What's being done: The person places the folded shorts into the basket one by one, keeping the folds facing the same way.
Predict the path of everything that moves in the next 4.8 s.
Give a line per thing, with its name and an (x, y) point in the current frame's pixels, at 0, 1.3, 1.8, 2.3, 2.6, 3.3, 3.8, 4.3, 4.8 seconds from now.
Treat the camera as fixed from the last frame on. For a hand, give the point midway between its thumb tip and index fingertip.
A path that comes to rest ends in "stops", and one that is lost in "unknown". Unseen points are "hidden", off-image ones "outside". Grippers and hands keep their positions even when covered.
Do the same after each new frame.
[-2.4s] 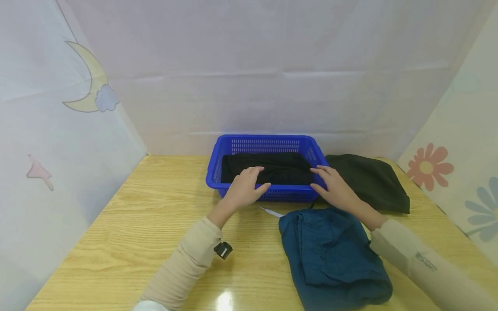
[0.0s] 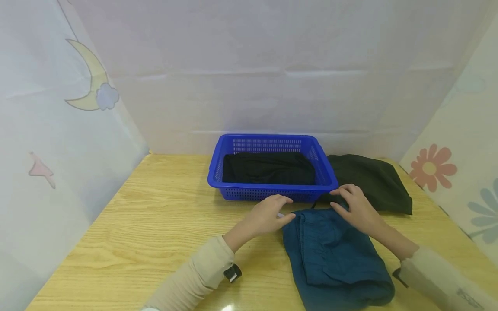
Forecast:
left hand: (299, 210) (301, 231) (301, 234) (300, 230) (300, 242) (298, 244) (300, 247) (306, 240) (306, 232)
right hand: (337, 202) (352, 230) (353, 231) (353, 228) (351, 227) (346, 227) (343, 227) (343, 225) (339, 223)

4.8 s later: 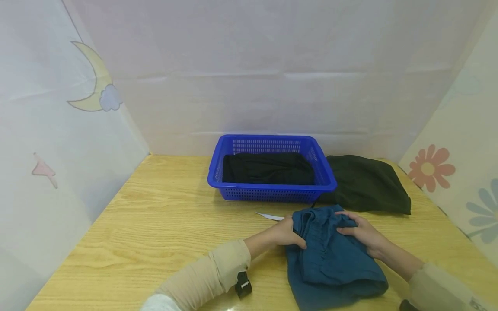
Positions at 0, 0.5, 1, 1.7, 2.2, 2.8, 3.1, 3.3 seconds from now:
folded teal shorts: (334, 254) (331, 248) (326, 239) (327, 234) (326, 228) (320, 214) (316, 207) hidden
left hand: (305, 231) (306, 225) (300, 209) (312, 211) (315, 206) (306, 192) (301, 184) unknown
right hand: (338, 223) (342, 216) (344, 209) (344, 211) (347, 203) (343, 191) (340, 184) unknown

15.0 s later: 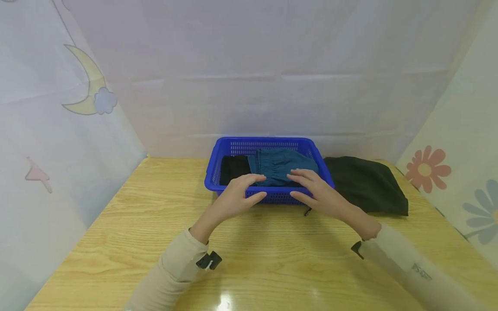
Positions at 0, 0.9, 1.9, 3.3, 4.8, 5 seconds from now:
left hand: (272, 187) (272, 192) (266, 187) (243, 176) (227, 171) (226, 170)
right hand: (296, 186) (296, 197) (298, 197) (298, 200) stops

